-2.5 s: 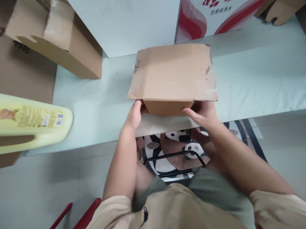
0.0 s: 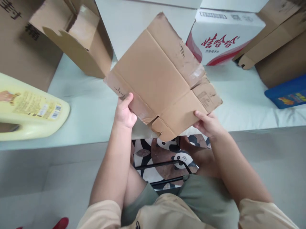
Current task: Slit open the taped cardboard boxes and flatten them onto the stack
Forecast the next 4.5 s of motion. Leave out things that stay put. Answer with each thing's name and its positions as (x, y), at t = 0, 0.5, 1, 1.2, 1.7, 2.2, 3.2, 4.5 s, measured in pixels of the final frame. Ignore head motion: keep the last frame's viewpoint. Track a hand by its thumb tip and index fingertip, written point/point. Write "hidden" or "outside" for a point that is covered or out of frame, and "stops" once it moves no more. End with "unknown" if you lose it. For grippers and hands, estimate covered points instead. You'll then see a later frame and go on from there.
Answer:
brown cardboard box: (162, 80) (222, 73) (266, 68) stops
brown cardboard box with torn taped flaps: (79, 39) (79, 39) (79, 39) (79, 39) (79, 39) (95, 62) (165, 103) (160, 89)
left hand: (133, 93)/(131, 93) (153, 98)/(152, 101) (152, 92)/(153, 96) (144, 90)/(147, 94) (103, 94)/(110, 97) (75, 100)/(79, 106) (126, 85)/(140, 86) (134, 91)/(137, 101)

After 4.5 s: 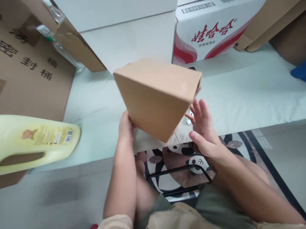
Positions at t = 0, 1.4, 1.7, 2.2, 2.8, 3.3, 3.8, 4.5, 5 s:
brown cardboard box with torn taped flaps: (157, 97) (164, 110) (164, 110) (163, 110) (162, 109) (162, 109) (161, 110) (164, 109) (164, 110)
white utility knife: (189, 118) (189, 118) (189, 118) (189, 118) (189, 118) (189, 118) (189, 118) (189, 118) (194, 107)
left hand: (128, 107)/(134, 115) (160, 125)/(162, 115) (162, 123)/(162, 119) (164, 122)/(163, 127) (163, 120)/(162, 126) (166, 120)/(168, 125) (158, 126)/(158, 131) (166, 123)/(164, 111) (162, 126)/(165, 117)
right hand: (188, 132)/(194, 100) (182, 130)/(174, 124) (184, 128)/(174, 123) (183, 129)/(174, 124) (183, 129)/(174, 123) (183, 129)/(174, 123) (183, 128)/(175, 122) (196, 125)/(182, 113) (191, 119)/(190, 116)

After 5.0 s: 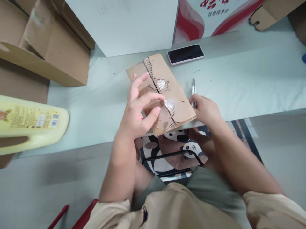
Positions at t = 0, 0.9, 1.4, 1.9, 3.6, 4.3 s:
brown cardboard box with torn taped flaps: (162, 94) (159, 94) (160, 93) (162, 94) (165, 82) (167, 80)
white utility knife: (194, 92) (218, 136) (206, 135) (230, 120) (179, 112) (179, 112)
left hand: (159, 109)/(163, 101) (164, 113)/(162, 92) (162, 112)/(161, 94) (162, 111)/(161, 106) unknown
right hand: (189, 106)/(188, 103) (196, 131)/(190, 121) (181, 123)/(176, 117) (197, 128)/(190, 118) (179, 108)/(181, 96) (178, 107)/(185, 95)

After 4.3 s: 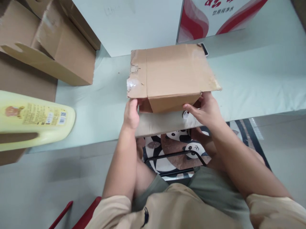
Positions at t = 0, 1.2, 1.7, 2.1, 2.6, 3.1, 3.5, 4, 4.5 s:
brown cardboard box with torn taped flaps: (171, 78) (173, 88) (164, 100) (155, 85) (298, 26) outside outside hidden hidden
right hand: (181, 105)/(189, 94) (222, 87)/(204, 87) (212, 86)/(210, 89) (199, 99)/(202, 105) (298, 84)/outside outside (179, 61)/(177, 62) (83, 66)/(79, 68) (16, 37)/outside

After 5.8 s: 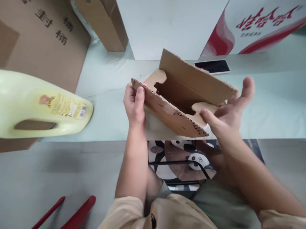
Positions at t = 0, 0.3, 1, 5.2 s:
brown cardboard box with taped flaps: (182, 99) (176, 107) (169, 66) (158, 97)
white utility knife: (207, 119) (207, 119) (207, 119) (216, 107)
left hand: (139, 86)/(143, 86) (161, 88)/(155, 79) (138, 84)/(146, 91) (154, 92)/(151, 84)
right hand: (200, 112)/(233, 81) (219, 123)/(202, 113) unknown

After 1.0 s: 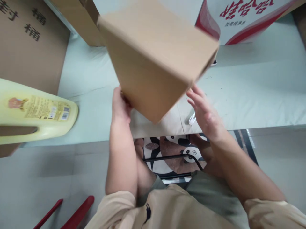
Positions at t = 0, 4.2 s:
brown cardboard box with taped flaps: (155, 60) (147, 94)
white utility knife: (192, 118) (203, 101)
left hand: (120, 81)/(131, 89) (134, 89)/(132, 81)

